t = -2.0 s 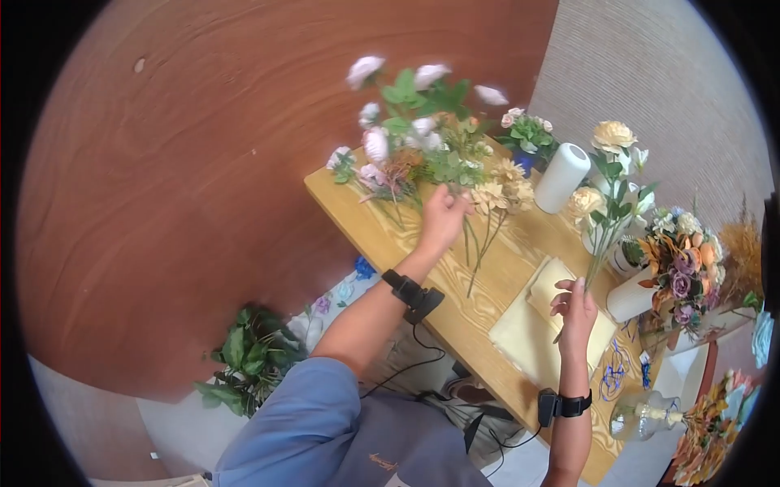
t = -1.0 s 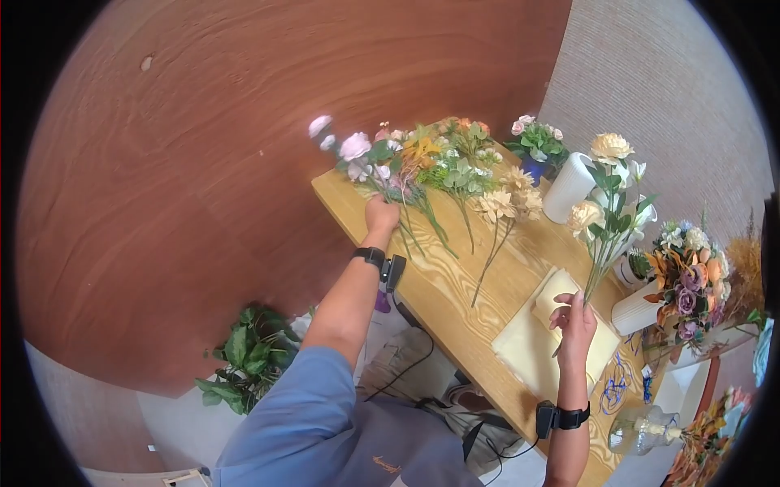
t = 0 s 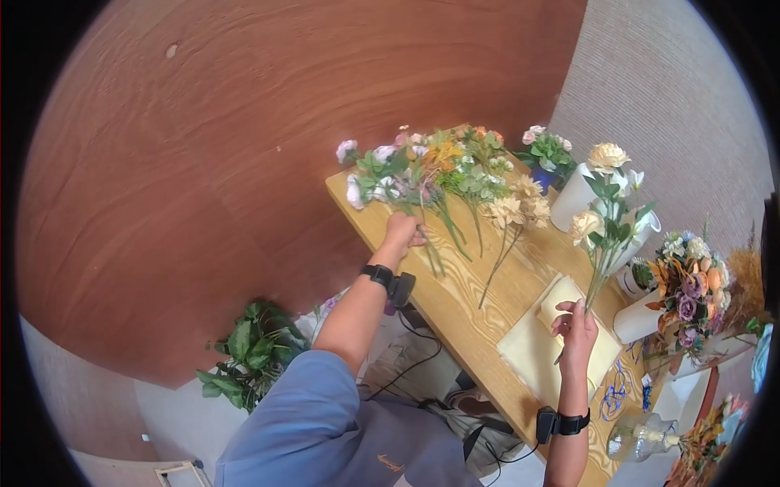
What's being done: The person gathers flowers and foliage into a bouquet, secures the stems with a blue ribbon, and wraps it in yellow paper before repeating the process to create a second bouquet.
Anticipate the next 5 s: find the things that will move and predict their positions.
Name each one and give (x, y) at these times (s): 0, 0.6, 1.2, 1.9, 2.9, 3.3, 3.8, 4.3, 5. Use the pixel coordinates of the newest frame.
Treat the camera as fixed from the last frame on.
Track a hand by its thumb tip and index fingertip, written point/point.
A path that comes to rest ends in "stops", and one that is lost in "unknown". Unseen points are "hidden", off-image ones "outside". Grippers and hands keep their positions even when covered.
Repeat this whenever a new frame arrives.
cream rose stem: (602, 222) (577, 224) (565, 219) (535, 204) (552, 258) (552, 251) stops
white lily stem: (625, 228) (608, 229) (620, 236) (639, 239) (605, 252) (597, 256) (585, 269) (570, 275) (572, 268)
left hand: (420, 217)/(420, 220) (424, 217)/(410, 239) (560, 280)/(564, 284) (530, 257)/(527, 257) (531, 273)/(528, 270) (509, 286)/(502, 282) (505, 277)/(499, 275) (511, 276)/(504, 276) (565, 281)/(552, 279)
right hand: (581, 302)/(563, 308) (578, 300)/(562, 304) (558, 293)/(547, 286) (584, 293)/(571, 289) (578, 302)/(568, 300) (558, 295)/(548, 299) (544, 283)/(534, 290) (537, 294)/(532, 292) (586, 323)/(579, 322)

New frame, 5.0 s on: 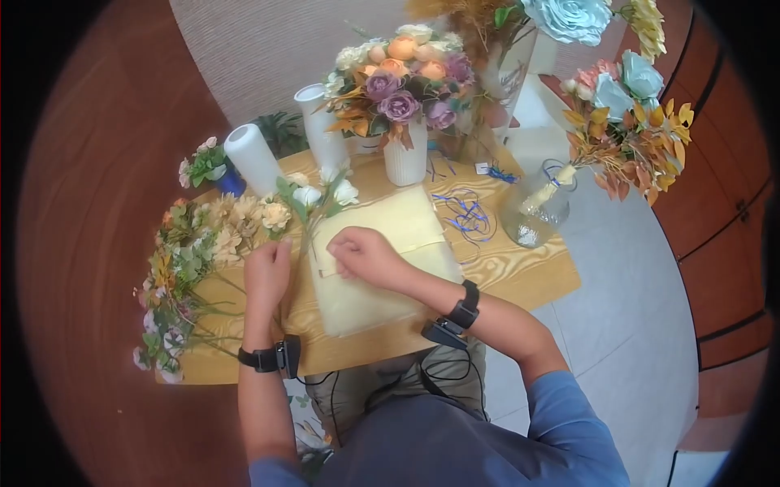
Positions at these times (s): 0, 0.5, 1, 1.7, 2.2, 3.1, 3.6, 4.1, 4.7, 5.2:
purple and orange bouquet: (396, 88) (396, 88) (396, 88) (399, 86) (399, 75) (309, 3) (175, 112) (205, 151) (243, 126) (266, 158)
blue ribbon: hidden hidden hidden hidden hidden hidden (275, 173) (292, 205) (320, 192) (333, 220)
left hand: (286, 244)/(282, 255) (346, 228)/(345, 233) (388, 170)/(370, 158) (390, 133)/(381, 110) (389, 124)/(382, 106) (294, 63)/(282, 45) (180, 174)/(198, 146) (212, 204)/(226, 186) (302, 196)/(314, 186) (323, 222)/(326, 213)
right hand: (332, 250)/(331, 252) (402, 216)/(399, 213) (480, 105)/(453, 117) (474, 79)/(434, 77) (475, 65)/(427, 64) outside (272, 110)/(278, 91) (305, 225)/(311, 230) (327, 215)/(323, 225) (336, 234)/(329, 240)

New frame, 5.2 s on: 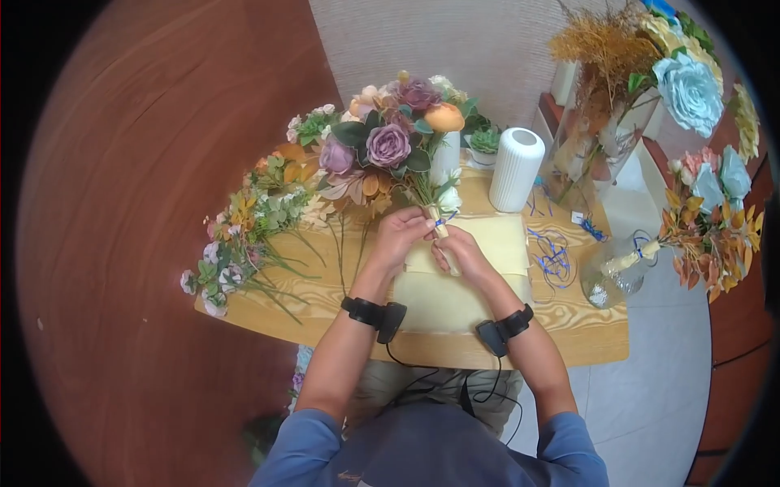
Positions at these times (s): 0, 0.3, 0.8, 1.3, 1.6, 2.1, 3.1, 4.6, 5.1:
purple and orange bouquet: (392, 144) (408, 149) (399, 154) (400, 153) (401, 153) (400, 156) stops
left hand: (430, 221)/(434, 214) (438, 230)/(442, 220) (437, 241)/(438, 239) (437, 242)/(438, 239) (436, 236)/(436, 231) (452, 235)/(446, 231) (433, 231)/(432, 236) (434, 216)/(457, 225) (429, 225)/(443, 222)
right hand: (438, 237)/(429, 240) (445, 240)/(441, 248) (448, 242)/(446, 250) (450, 242)/(449, 249) (450, 242)/(451, 249) (451, 242)/(447, 243) (450, 243)/(444, 227) (450, 246)/(437, 241) (453, 243)/(439, 237)

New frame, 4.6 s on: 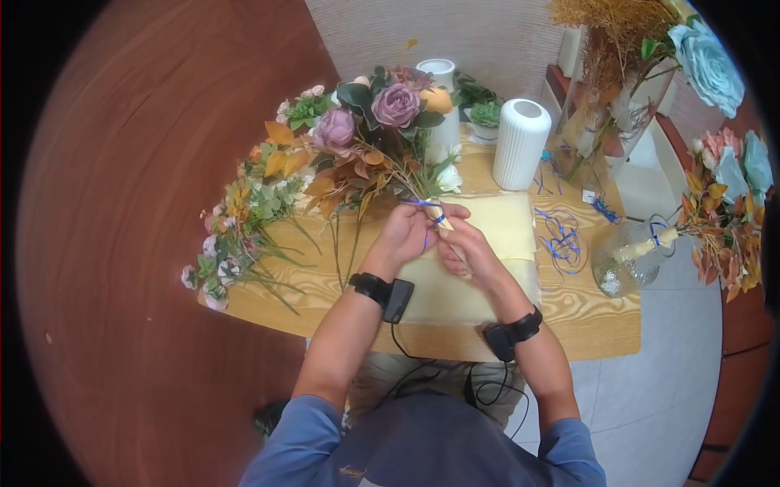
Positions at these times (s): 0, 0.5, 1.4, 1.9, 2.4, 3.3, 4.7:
left hand: (428, 199)/(453, 208) (422, 210)/(438, 205) (413, 201)/(421, 198) (420, 204)/(439, 205) (405, 204)/(417, 203) (423, 209)/(450, 209) (415, 206)/(421, 200)

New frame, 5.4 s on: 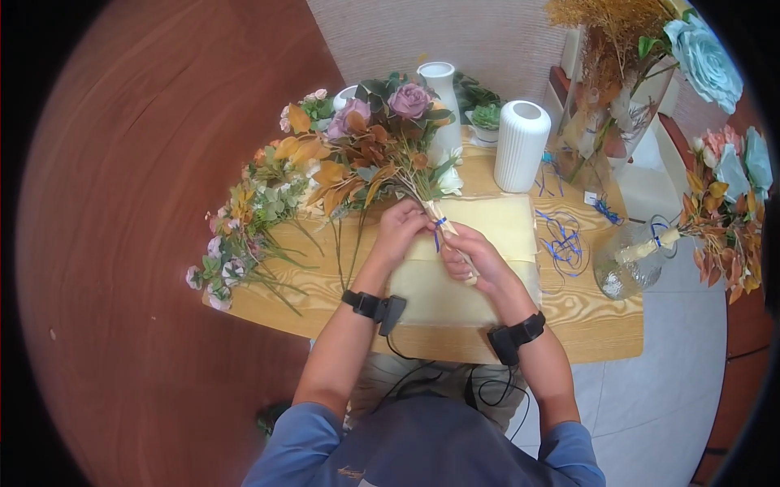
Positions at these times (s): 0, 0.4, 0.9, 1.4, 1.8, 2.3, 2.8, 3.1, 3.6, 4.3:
purple and orange bouquet: (378, 144) (383, 145) (382, 145) (367, 152) (371, 143) (373, 147) (398, 136) (393, 140) (387, 140) (394, 141)
blue ribbon: (439, 224) (430, 218) (438, 217) (442, 217) (443, 220) (437, 227) (431, 214) (435, 215) (438, 221) (445, 207)
left hand: (426, 215)/(432, 207) (396, 221)/(399, 222) (409, 200)/(417, 174) (410, 207)/(422, 192) (424, 194)/(441, 190) (410, 232)/(404, 225) (360, 222)/(345, 248) (375, 204)/(363, 234) (434, 188)/(445, 164) (433, 223)/(427, 235)

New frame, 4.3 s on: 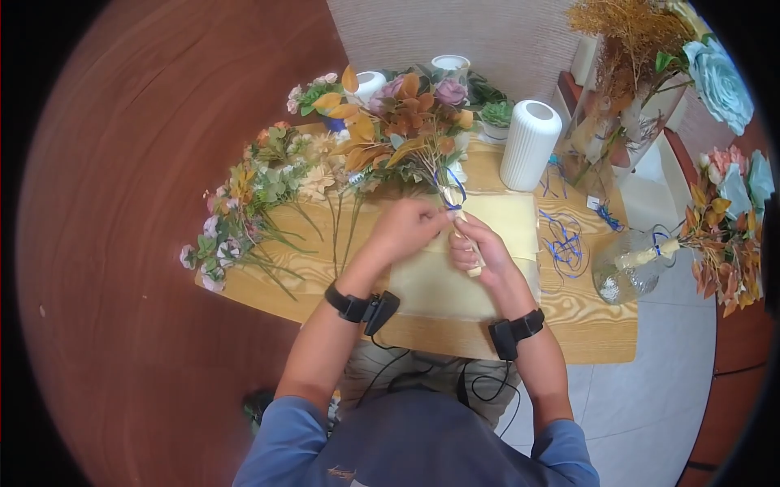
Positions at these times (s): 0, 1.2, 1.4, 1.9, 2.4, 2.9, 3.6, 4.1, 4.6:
purple and orange bouquet: (406, 129) (404, 125) (383, 128) (346, 139) (334, 150) (317, 135) (330, 146) (353, 143) (344, 147)
blue ribbon: (452, 198) (267, 216) (328, 241) (374, 228) (423, 216) (393, 229) (408, 238) (438, 259) (471, 273)
left hand: (440, 214)/(433, 225) (250, 205)/(255, 208) (326, 213)/(331, 219) (422, 221)/(429, 211) (418, 212)/(433, 210) (388, 209)/(391, 228) (404, 221)/(419, 229) (425, 230)/(435, 239) (414, 224)/(431, 224)
right hand: (460, 220)/(445, 213) (462, 219)/(445, 208) (451, 220)/(435, 209) (433, 235)/(417, 225) (413, 247)/(404, 240) (417, 249)/(414, 225) (454, 264)/(454, 236) (462, 275)/(461, 241) (504, 242)/(497, 236)

